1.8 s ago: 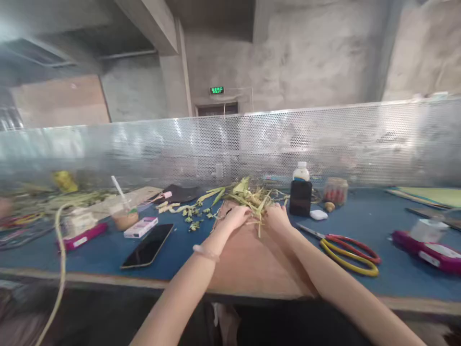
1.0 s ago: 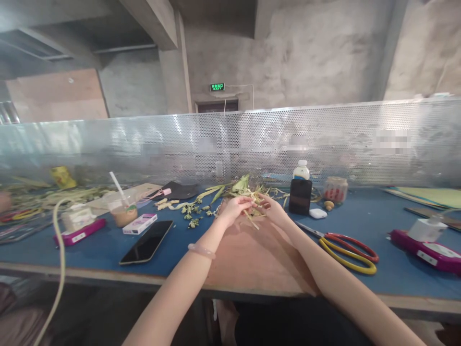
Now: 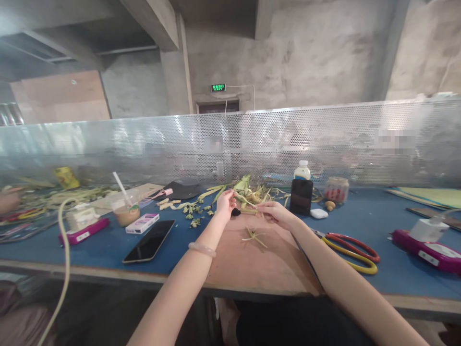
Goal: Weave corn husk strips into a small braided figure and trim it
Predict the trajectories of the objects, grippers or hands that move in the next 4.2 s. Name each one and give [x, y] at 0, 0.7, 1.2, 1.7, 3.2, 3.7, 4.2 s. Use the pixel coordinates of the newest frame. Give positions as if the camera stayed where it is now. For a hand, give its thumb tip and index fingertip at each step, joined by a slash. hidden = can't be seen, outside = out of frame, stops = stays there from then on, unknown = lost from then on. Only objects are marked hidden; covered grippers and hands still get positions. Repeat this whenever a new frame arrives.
scissors with red and yellow handles: [339, 246] [339, 246] [339, 246] [339, 246] [335, 247] [330, 240] [269, 200]
thin corn husk strip: [246, 202] [269, 204] [258, 201] [255, 202] [247, 199] [242, 197] [244, 196]
left hand: [234, 191]/[234, 191] [260, 212]/[262, 214] [261, 204]/[262, 200] [257, 204]/[259, 203] [249, 199]/[248, 202] [243, 195]/[244, 197] [244, 195]/[245, 197]
right hand: [258, 209]/[256, 212] [283, 190]/[286, 197] [258, 201]/[260, 205] [258, 200]/[258, 206] [320, 234]/[330, 230] [332, 243]/[341, 243] [262, 197]/[267, 201]

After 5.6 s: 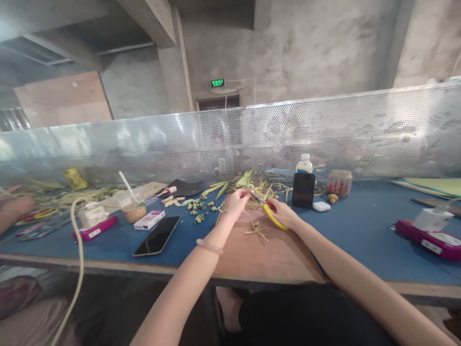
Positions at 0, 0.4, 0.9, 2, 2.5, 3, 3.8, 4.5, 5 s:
scissors with red and yellow handles: [269, 210] [270, 210] [270, 210] [299, 195] [316, 195] [280, 211] [300, 213] stops
thin corn husk strip: [250, 193] [250, 194] [250, 194] [254, 197] [253, 197] [240, 194] [265, 201] [261, 204] [262, 204]
left hand: [251, 194]/[251, 194] [250, 195]/[251, 195] [251, 196]/[251, 196] [254, 196]/[253, 196] [252, 198]/[253, 198] [240, 193]/[243, 190] [264, 206]/[267, 200] [262, 205]/[262, 206] [264, 206]/[264, 207]
right hand: [263, 210]/[267, 209] [264, 210]/[270, 212] [264, 211]/[270, 210] [291, 189]/[295, 187] [295, 185]/[301, 182] [277, 212]/[282, 201] [265, 205]/[263, 208] stops

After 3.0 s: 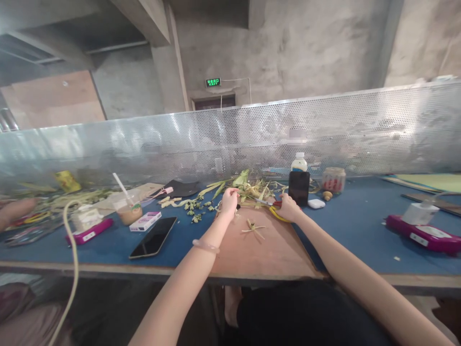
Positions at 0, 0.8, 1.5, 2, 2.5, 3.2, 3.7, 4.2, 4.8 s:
scissors with red and yellow handles: [277, 210] [294, 212] stops
thin corn husk strip: [237, 193] [261, 200] [258, 203] [258, 203] [258, 204] [259, 205] [259, 204] [260, 204] [258, 210]
left hand: [237, 192]/[240, 190] [261, 205]/[264, 199] [258, 204]/[259, 205] [260, 205]/[260, 206] [258, 205]/[260, 207] [258, 208]/[263, 207] [258, 209]/[263, 208] [260, 207]/[261, 210] [261, 215]/[261, 218]
right hand: [274, 210]/[278, 199] [261, 204]/[260, 207] [261, 202]/[259, 208] [261, 203]/[260, 208] [261, 205]/[260, 208] [260, 206]/[262, 208] [261, 206]/[261, 208] [261, 207]/[263, 209] [261, 217]/[264, 216]

